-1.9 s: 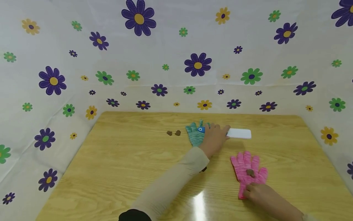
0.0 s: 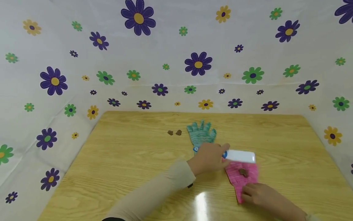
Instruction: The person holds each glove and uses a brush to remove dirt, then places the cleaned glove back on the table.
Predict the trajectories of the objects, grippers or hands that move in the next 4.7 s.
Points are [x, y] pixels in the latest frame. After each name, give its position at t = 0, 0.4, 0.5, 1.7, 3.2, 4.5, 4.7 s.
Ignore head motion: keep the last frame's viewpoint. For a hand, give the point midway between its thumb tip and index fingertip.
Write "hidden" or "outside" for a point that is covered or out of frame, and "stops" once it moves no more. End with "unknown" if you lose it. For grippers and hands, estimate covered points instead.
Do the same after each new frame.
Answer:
white brush with blue handle: [225, 155] [223, 176] [224, 178] [216, 159] [221, 154] [226, 156] [225, 151]
brown dirt clump: [243, 173] hidden hidden [243, 175] [243, 175] [243, 164] [243, 163]
left hand: [219, 152] [220, 175] [220, 176] [215, 159] [219, 152] [223, 154] [222, 151]
right hand: [235, 195] [232, 205] [231, 208] [233, 203] [235, 199] [237, 192] [238, 193]

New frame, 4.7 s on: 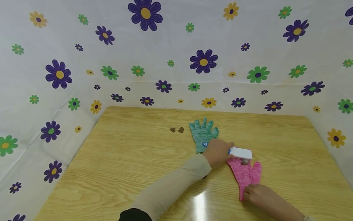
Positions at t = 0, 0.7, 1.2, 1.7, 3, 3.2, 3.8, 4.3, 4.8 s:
white brush with blue handle: [227, 150] [227, 163] [227, 154] [224, 155] [232, 150] [231, 147] [216, 124] [209, 146] [192, 165]
pink knit glove: [246, 173] [247, 175] [247, 175] [245, 175] [246, 171] [248, 167] [246, 174] [243, 165] [242, 164]
brown dirt clump: [245, 162] [246, 166] [247, 169] [246, 170] [247, 160] [247, 158] [248, 171] [243, 163] [245, 162]
left hand: [224, 150] [223, 162] [223, 154] [220, 153] [230, 149] [228, 146] [213, 123] [206, 144] [191, 162]
right hand: [238, 191] [238, 192] [233, 194] [234, 191] [236, 188] [240, 185] [235, 188] [230, 178] [231, 176]

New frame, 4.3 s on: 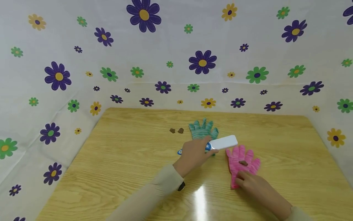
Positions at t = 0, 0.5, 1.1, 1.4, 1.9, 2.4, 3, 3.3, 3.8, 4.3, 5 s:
white brush with blue handle: [208, 147] [192, 166] [189, 166] [196, 178] [210, 174] [209, 165] stops
pink knit glove: [243, 165] [242, 164] [243, 164] [243, 164] [243, 164] [244, 166] [245, 168] [245, 168] [245, 179] [244, 183] [243, 186]
brown dirt clump: [243, 163] [245, 162] [245, 162] [245, 162] [245, 162] [245, 162] [245, 162] [246, 165] [246, 177] [245, 180] [245, 181]
left hand: [206, 145] [191, 163] [188, 164] [191, 174] [203, 171] [203, 163] [235, 185] [239, 185] [235, 196] [234, 202] [237, 207]
right hand: [230, 179] [231, 177] [235, 177] [235, 178] [235, 177] [235, 180] [243, 181] [249, 171] [247, 163] [214, 157] [197, 166]

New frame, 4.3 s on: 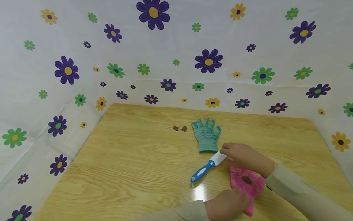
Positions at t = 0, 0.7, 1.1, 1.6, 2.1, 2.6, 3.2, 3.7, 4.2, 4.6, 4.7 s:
white brush with blue handle: [211, 165] [212, 164] [224, 162] [234, 155] [240, 150] [250, 152] [252, 184] [254, 175] [252, 174] [247, 183] [249, 183]
pink knit glove: [245, 183] [245, 185] [246, 184] [244, 183] [244, 183] [243, 184] [229, 181] [229, 181] [226, 179] [225, 182] [225, 182]
brown dirt clump: [247, 180] [246, 180] [246, 180] [246, 180] [246, 180] [244, 183] [235, 179] [225, 174] stops
left hand: [235, 201] [238, 205] [239, 205] [237, 206] [238, 207] [229, 199] [213, 193] [212, 192] [203, 188] [200, 188] [200, 189]
right hand: [216, 155] [199, 164] [214, 162] [225, 156] [229, 148] [240, 150] [242, 180] [241, 172] [240, 171] [235, 180] [237, 179]

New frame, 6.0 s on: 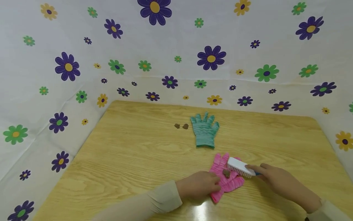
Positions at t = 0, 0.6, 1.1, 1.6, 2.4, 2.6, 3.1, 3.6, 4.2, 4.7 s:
white brush with blue handle: [254, 172] [257, 168] [257, 168] [257, 168] [252, 170] [250, 167] [244, 176] [245, 177] [247, 179] [255, 168]
right hand: [241, 167] [233, 167] unknown

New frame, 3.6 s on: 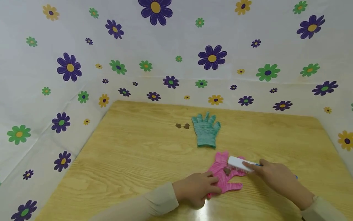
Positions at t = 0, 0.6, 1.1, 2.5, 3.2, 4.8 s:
white brush with blue handle: [247, 177] [248, 179] [256, 167] [268, 162] [262, 163] [252, 177]

